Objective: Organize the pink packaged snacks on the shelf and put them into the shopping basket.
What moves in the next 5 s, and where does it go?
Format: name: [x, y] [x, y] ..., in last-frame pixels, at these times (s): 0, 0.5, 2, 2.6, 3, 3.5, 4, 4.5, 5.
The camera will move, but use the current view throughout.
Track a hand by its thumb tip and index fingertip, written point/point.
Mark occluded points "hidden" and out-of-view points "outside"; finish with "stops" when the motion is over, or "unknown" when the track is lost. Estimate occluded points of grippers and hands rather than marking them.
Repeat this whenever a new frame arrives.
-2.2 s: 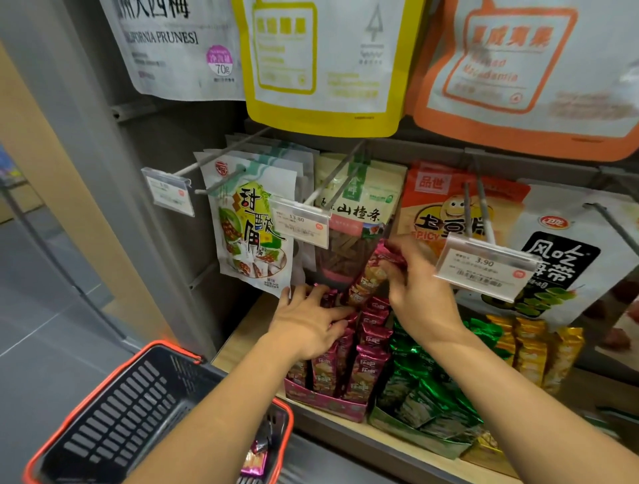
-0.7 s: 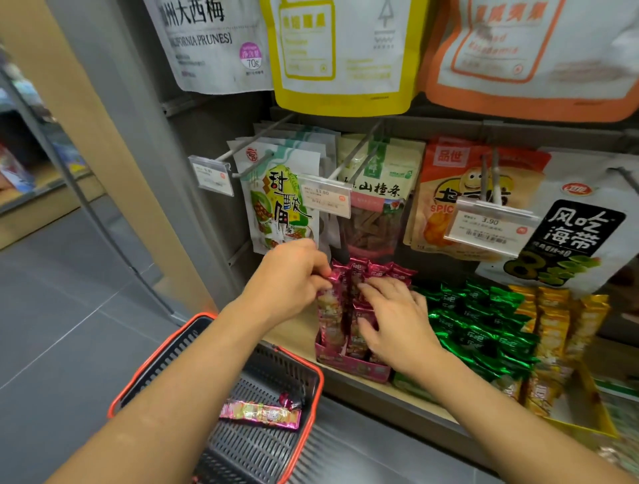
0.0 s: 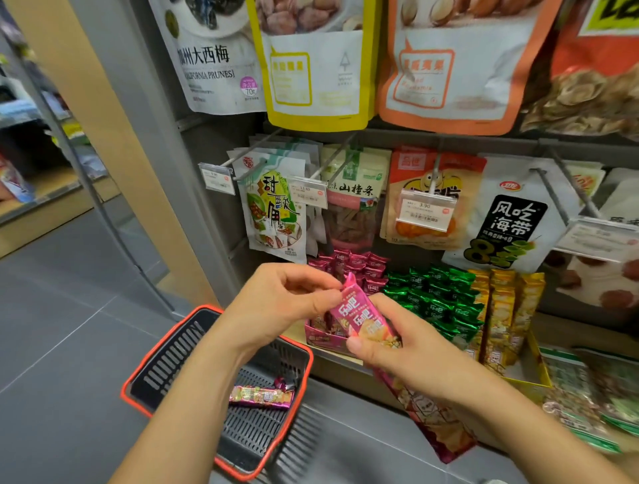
pink snack stick pack: [397, 369] [406, 379] [395, 323] [385, 336] [388, 353] [418, 380] [359, 300] [394, 304] [383, 301]
left hand: [342, 296]/[343, 291] [340, 267]/[348, 281] [355, 315]/[364, 298] [389, 317]/[394, 294] [387, 302]/[383, 295] [389, 296]/[386, 282] [289, 246]/[303, 243] [324, 295]/[328, 276] [358, 315]/[369, 293]
right hand: [340, 340]/[342, 311] [368, 320]/[355, 303] [422, 342]/[415, 312] [412, 308]/[411, 274] [392, 315]/[391, 272] [371, 335]/[371, 281] [388, 327]/[377, 294] [431, 295]/[418, 281] [392, 293]/[397, 269]

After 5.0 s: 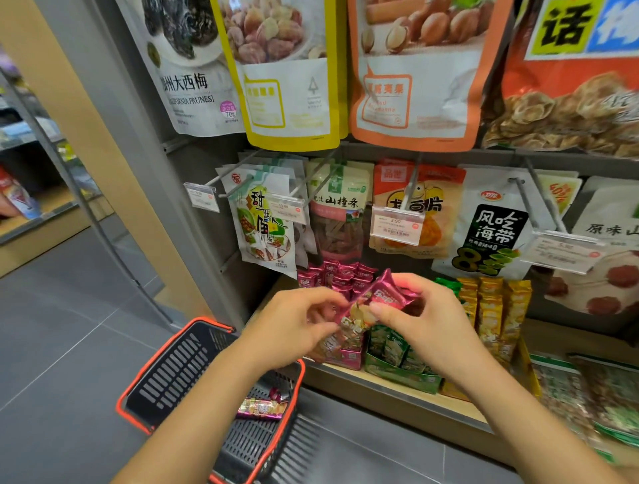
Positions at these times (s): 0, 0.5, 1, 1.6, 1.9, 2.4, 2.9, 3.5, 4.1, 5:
pink snack stick pack: [357, 314] [305, 347] [289, 300] [298, 322] [302, 316] [307, 320] stops
pink snack stick pack: hidden hidden hidden [304, 288] [303, 286] [321, 280] [364, 387] [388, 387] [367, 354] [394, 380]
left hand: [336, 328]/[347, 306] [320, 310]/[322, 298] [276, 281]/[278, 270] [305, 305]/[301, 307] [303, 308]/[308, 299] [288, 303]/[296, 287] [353, 306]/[355, 306] [348, 287]/[356, 284] [319, 282]/[320, 292] [362, 339]/[363, 326]
right hand: [365, 307]/[370, 283] [325, 323]/[330, 310] [325, 303]/[318, 291] [313, 268]/[313, 263] [306, 280]/[310, 275] [348, 280]/[344, 265] [352, 312]/[355, 288] [350, 304]/[335, 309] [341, 347]/[346, 346] [350, 366]/[358, 360]

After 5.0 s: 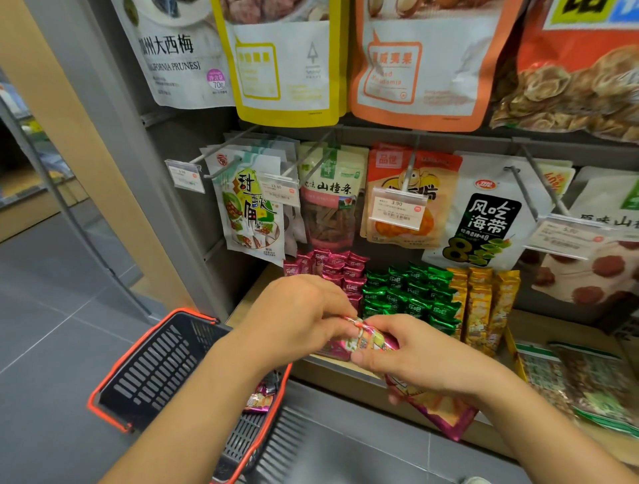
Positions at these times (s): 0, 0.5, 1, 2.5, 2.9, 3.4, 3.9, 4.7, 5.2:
pink snack stick pack: [292, 269] [292, 269] [292, 269] [292, 269] [292, 269] [292, 269] [292, 269] [275, 287] [285, 285]
pink snack stick pack: [394, 369] [365, 325] [357, 290] [348, 299] [354, 292] [360, 276] [318, 239] [297, 268] hidden
left hand: [361, 327]/[360, 313] [338, 315]/[343, 302] [340, 286]/[354, 270] [289, 251]/[292, 259] [313, 276]/[318, 287] [292, 287]/[297, 256] [295, 287]/[302, 277] [293, 298]/[298, 287] [312, 300]/[308, 279]
right hand: [347, 355]/[355, 349] [368, 337]/[365, 316] [360, 315]/[368, 279] [377, 309]/[358, 283] [395, 278]/[384, 264] [386, 280]/[377, 249] [333, 250]/[331, 216] [301, 262]/[297, 255] [303, 257]/[304, 247]

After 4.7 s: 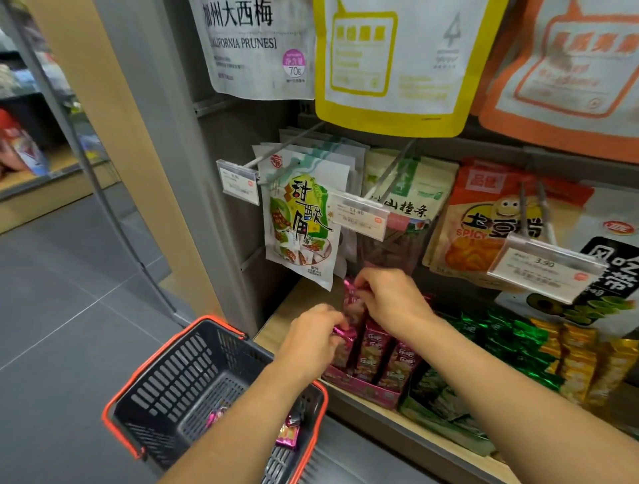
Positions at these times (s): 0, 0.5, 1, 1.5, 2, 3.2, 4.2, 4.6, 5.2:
pink snack stick pack: [342, 347] [353, 342] [368, 369] [397, 425] stops
pink snack stick pack: hidden hidden [358, 290] outside outside [453, 387] [543, 382] [506, 371] [463, 367]
left hand: [341, 334]/[348, 321] [365, 341]/[360, 312] [348, 350]/[355, 311] [383, 324]/[401, 333] [440, 340]/[462, 355] [460, 341]/[448, 337] [463, 433]/[446, 418] [418, 407]/[409, 356] [355, 364]/[363, 327]
right hand: [356, 294]/[352, 283] [356, 284]/[357, 271] [382, 278]/[381, 263] [472, 404]/[472, 392] [470, 418]/[437, 374] [478, 401]/[452, 426] [616, 339]/[594, 358] [636, 362]/[631, 374] [551, 363]/[537, 354]

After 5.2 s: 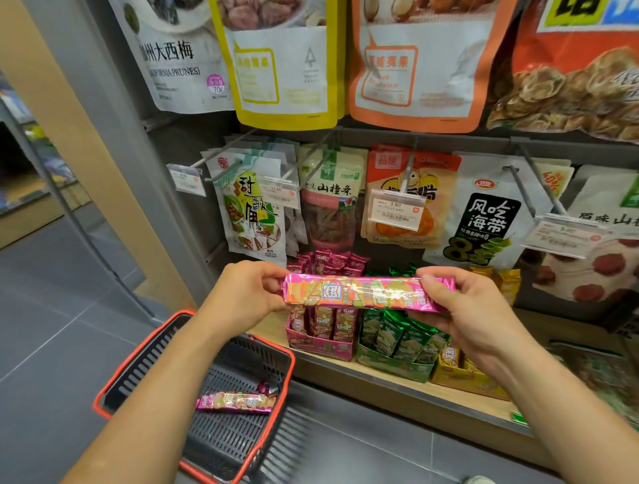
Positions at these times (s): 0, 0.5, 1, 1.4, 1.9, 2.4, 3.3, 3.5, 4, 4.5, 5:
pink snack stick pack: [298, 315] [298, 315] [298, 315] [298, 315] [298, 315] [282, 284] [278, 276] [277, 294] [291, 308] stops
pink snack stick pack: [367, 292] [357, 287] [370, 298] [350, 295] [362, 252] [310, 255] hidden hidden hidden hidden hidden
pink snack stick pack: hidden hidden hidden hidden hidden hidden hidden [305, 252] [320, 326] [351, 369] [383, 375]
left hand: [293, 306]/[298, 279] [281, 272]/[291, 262] [326, 308]/[328, 307] [294, 303]/[313, 296] [310, 279]/[310, 251] [283, 299]/[307, 278] [313, 296]/[305, 269] [305, 283]/[307, 273] [286, 267]/[303, 269] [348, 293]/[354, 276] [332, 302]/[341, 282]
right hand: [420, 276]/[413, 274] [395, 311]/[404, 297] [397, 269]/[403, 255] [363, 280]/[370, 256] [379, 270]/[383, 247] [309, 245]/[312, 223] [315, 259]/[319, 251] [310, 241]/[310, 234] [337, 279]/[342, 270] [358, 283]/[339, 286] [350, 291]/[362, 342]

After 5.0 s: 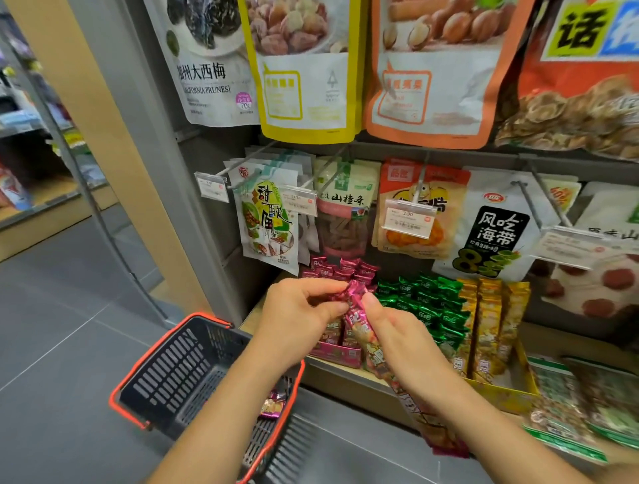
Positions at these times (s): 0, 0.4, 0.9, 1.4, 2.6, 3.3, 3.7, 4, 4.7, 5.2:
pink snack stick pack: [394, 374] [385, 351] [339, 309] [349, 303] [376, 337] [362, 348] [366, 321] [363, 304] [356, 294] [374, 298]
left hand: [346, 304]/[356, 285] [353, 288]/[361, 282] [290, 250]/[313, 257] [283, 253]/[298, 257] [369, 369]/[375, 342] [342, 290]/[335, 269] [313, 267]/[319, 257] [299, 251]/[322, 259] [268, 266]/[273, 273] [304, 324]/[324, 294]
right hand: [365, 292]/[374, 343] [358, 305]/[360, 328] [351, 322]/[350, 333] [362, 335]/[356, 302] [364, 358]/[366, 318] [361, 405]/[349, 359] [375, 377]/[364, 336] [384, 351]/[392, 326] [419, 300]/[410, 279] [445, 272]/[423, 262]

